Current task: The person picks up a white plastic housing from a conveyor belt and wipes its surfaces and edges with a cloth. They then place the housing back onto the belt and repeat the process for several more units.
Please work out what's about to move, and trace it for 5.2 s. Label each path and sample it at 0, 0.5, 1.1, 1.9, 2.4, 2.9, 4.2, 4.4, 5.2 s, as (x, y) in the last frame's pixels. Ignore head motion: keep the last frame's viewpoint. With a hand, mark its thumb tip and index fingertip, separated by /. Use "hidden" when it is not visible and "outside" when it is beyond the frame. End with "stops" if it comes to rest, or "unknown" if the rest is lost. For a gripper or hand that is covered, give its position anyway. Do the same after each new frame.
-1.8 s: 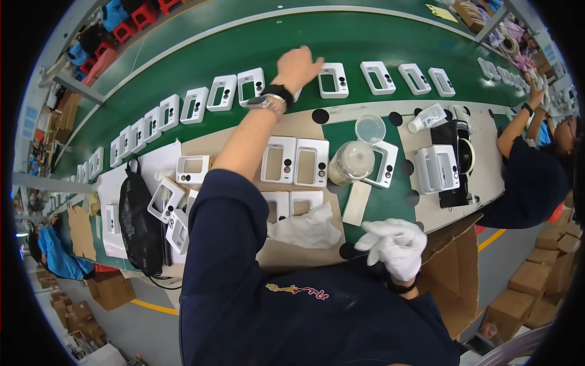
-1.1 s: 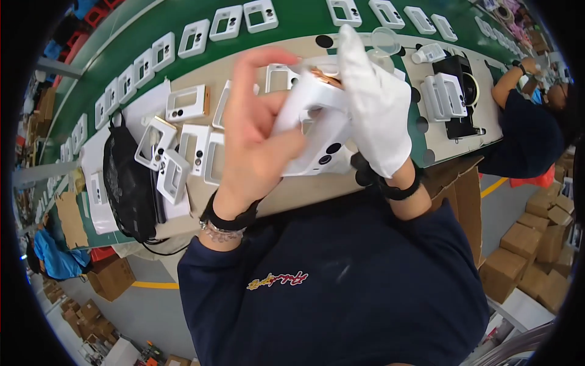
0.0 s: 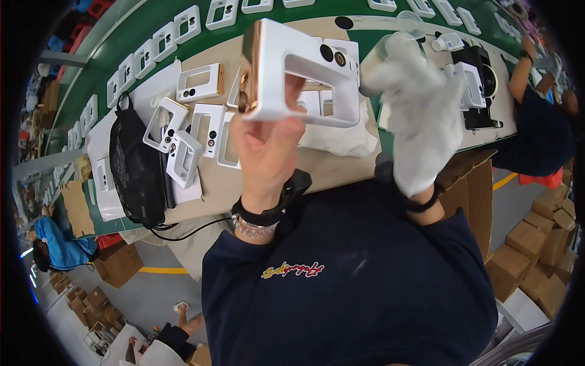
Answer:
white housing with copper end: (297, 75) (332, 89) (335, 18) outside stops
white housing with copper end: outside outside outside outside (333, 8) (350, 119) (367, 71) (345, 78) outside
white wiping cloth: (402, 96) (370, 111) (467, 90) (506, 201) (455, 138) (379, 79) (407, 85) (388, 98) (486, 139)
left hand: (306, 119)/(298, 88) (336, 105)/(342, 91) outside/(342, 24) outside (343, 76)/(339, 27) (350, 107)/(301, 38) (297, 66)/(319, 55) (310, 68)/(349, 62) outside
right hand: (373, 109)/(373, 84) (381, 83)/(374, 60) (482, 75)/(480, 57) (498, 165)/(486, 161) (365, 65)/(343, 34) (382, 79)/(378, 46) (418, 73)/(373, 62) (414, 100)/(375, 79) (513, 124)/(468, 118)

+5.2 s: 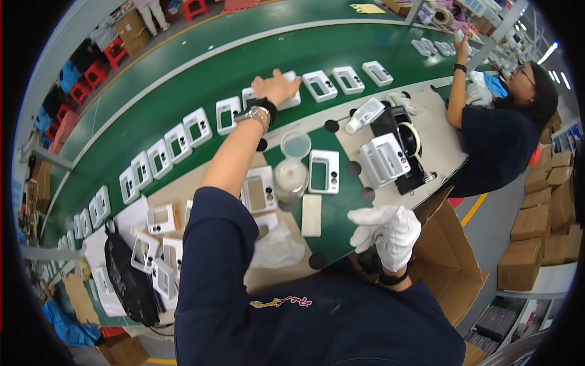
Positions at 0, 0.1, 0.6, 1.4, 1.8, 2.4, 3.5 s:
white housing with copper end: (288, 90) (325, 94) stops
white housing with copper end: (252, 97) (252, 97) (238, 98) (265, 203) (281, 230) (265, 180) (302, 105)
white housing with copper end: (129, 186) (129, 186) (129, 186) (129, 186) (129, 186) (129, 186) (167, 157)
white wiping cloth: (379, 233) (391, 229) (406, 221) (261, 255) (257, 252) (276, 245) (357, 230)
left hand: (302, 81)/(278, 70) (291, 78)/(271, 66) (236, 101)/(229, 81) (220, 244)/(196, 226) (238, 249)/(209, 217) (227, 200)/(218, 172) (161, 164)/(154, 161)
right hand: (408, 206)/(362, 217) (419, 200)/(375, 211) (437, 206)/(402, 184) (268, 236)/(249, 224) (252, 250)/(244, 223) (251, 251)/(253, 235) (362, 206)/(345, 202)

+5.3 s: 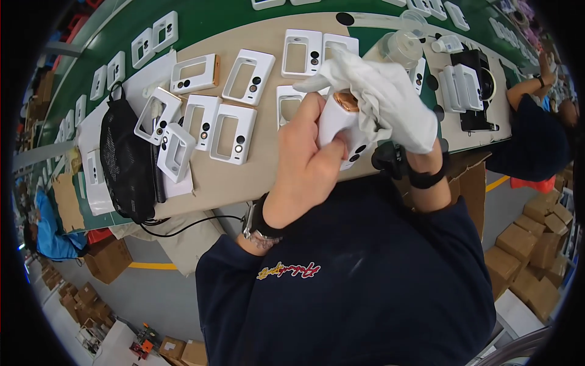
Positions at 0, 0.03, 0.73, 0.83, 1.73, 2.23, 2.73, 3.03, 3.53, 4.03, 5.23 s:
white housing with copper end: (341, 128) (340, 129) (315, 98) (301, 117) outside stops
white housing with copper end: (165, 30) (165, 30) (165, 30) (165, 30) (165, 30) outside (324, 134) (330, 152) (313, 83) (354, 89) (324, 11)
white wiping cloth: (366, 101) (364, 102) (379, 139) (358, 157) (413, 104) (419, 107) (347, 91) (328, 89) (361, 128) (384, 102) (349, 122)
left hand: (336, 143)/(342, 120) (334, 141)/(340, 118) (287, 98)/(318, 77) (284, 96)/(321, 79) outside (192, 5)/outside (336, 132)/(306, 64) (321, 129)/(299, 67) (296, 85)/(257, 55) (331, 99)/(290, 67) outside
right hand: (348, 91)/(330, 71) (351, 89)/(333, 68) (343, 146)/(347, 109) (340, 162)/(338, 126) (408, 94)/(403, 90) (430, 105)/(416, 81) (341, 78)/(332, 50) (339, 86)/(320, 64) (381, 98)/(360, 75) (403, 89)/(405, 56) (355, 83)/(339, 73)

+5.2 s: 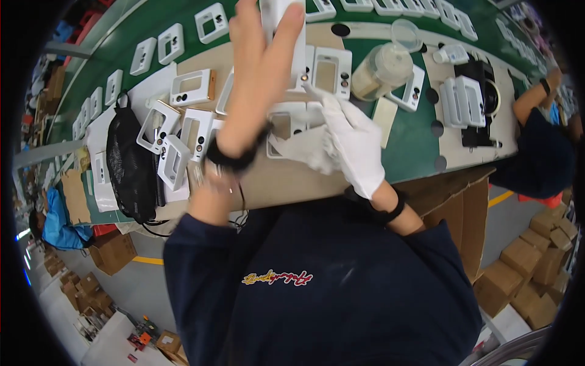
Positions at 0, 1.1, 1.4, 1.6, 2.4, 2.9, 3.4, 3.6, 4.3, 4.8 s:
white housing with copper end: (285, 38) (385, 6) stops
white housing with copper end: (211, 23) (248, 115) (258, 184) (236, 169) (251, 121) (284, 120) (263, 151) (288, 155) (312, 1) (312, 1)
white housing with copper end: (170, 43) (170, 43) (170, 43) (170, 43) (170, 43) (170, 43) (170, 43) (170, 43) (234, 22) (310, 62)
white wiping cloth: (327, 146) (329, 87) (269, 113) (319, 125) (305, 173) (334, 133) (275, 171) (319, 71) (436, 174) (333, 73)
left hand: (307, 16)/outside (253, 90)/(243, 35) (274, 148)/(252, 80) (249, 152)/(224, 84) (248, 113)/(218, 83) (283, 121)/(244, 99) (242, 119)/(288, 94) (240, 119)/(314, 101) (247, 3)/outside (304, 54)/(294, 17)
right hand: (333, 107)/(320, 94) (333, 112)/(326, 43) (285, 131)/(265, 82) (303, 145)/(287, 103) (283, 171)/(287, 142) (313, 111)/(326, 85) (274, 133)/(253, 100) (307, 98)/(287, 73) (465, 160)/(424, 143) (349, 66)/(354, 33)

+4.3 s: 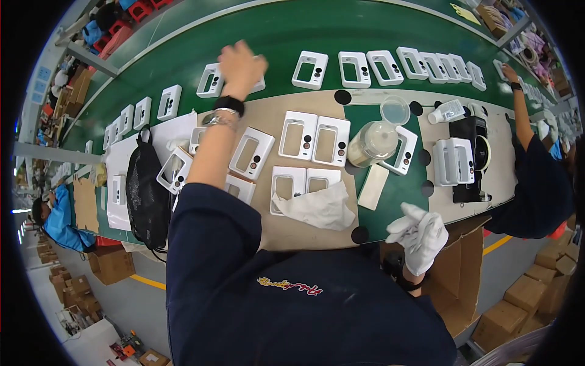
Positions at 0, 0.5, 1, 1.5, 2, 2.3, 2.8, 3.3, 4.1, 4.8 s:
white housing with copper end: (253, 78) (307, 146) (291, 207) (289, 174) (263, 197) (283, 218) (288, 68) (367, 73) stops
white housing with copper end: (210, 80) (210, 80) (210, 80) (210, 80) (210, 80) (210, 80) (210, 80) (255, 71) (238, 221) (269, 215)
white wiping cloth: (411, 233) (323, 159) (326, 176) (340, 186) (288, 226) (289, 174) (304, 220) (356, 210) (319, 255) (295, 164)
left hand: (265, 62)/(247, 52) (305, 133)/(298, 102) (292, 201)/(278, 159) (292, 180)/(256, 161) (245, 180)/(286, 162) (268, 192)/(305, 180) (309, 53)/(277, 47) (250, 69)/(239, 63) (245, 215)/(241, 172) (270, 213)/(268, 163)
right hand: (436, 221)/(403, 206) (335, 154)/(340, 127) (309, 170)/(312, 146) (320, 186)/(338, 155) (273, 212)/(263, 192) (286, 178)/(279, 151) (309, 218)/(304, 207) (399, 220)/(376, 215) (299, 229)/(292, 197) (297, 178)/(296, 158)

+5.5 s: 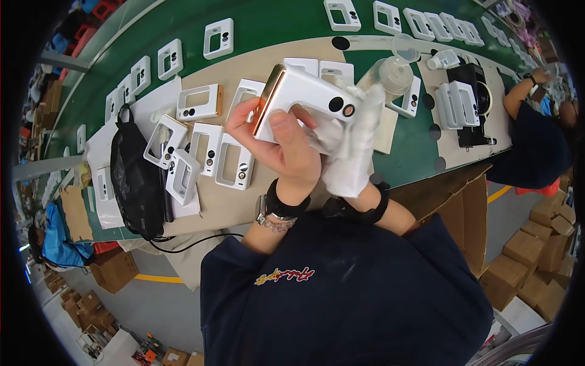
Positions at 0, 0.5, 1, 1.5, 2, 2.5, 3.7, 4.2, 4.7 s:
white housing with copper end: (306, 105) (324, 124) (303, 179) (289, 39) (338, 14) stops
white housing with copper end: (218, 38) (218, 38) (218, 38) (218, 38) (252, 26) (376, 119) (337, 195) (347, 154) (326, 140)
white wiping cloth: (343, 133) (378, 116) (333, 120) (320, 181) (414, 166) (344, 72) (375, 139) (458, 63) (411, 84)
left hand: (272, 117)/(260, 100) (282, 101)/(313, 94) (312, 146)/(351, 152) (283, 23)/(284, 19) (251, 23)/(236, 11) (329, 69)/(323, 35) (328, 167)/(328, 110) (339, 145)/(332, 96) (336, 134)/(326, 87)
right hand: (344, 107)/(336, 91) (369, 115)/(347, 98) (320, 125)/(320, 115) (331, 193)/(311, 171) (432, 144)/(427, 143) (366, 76)/(352, 50) (359, 137)/(355, 146) (457, 55)/(454, 41) (412, 80)/(398, 66)

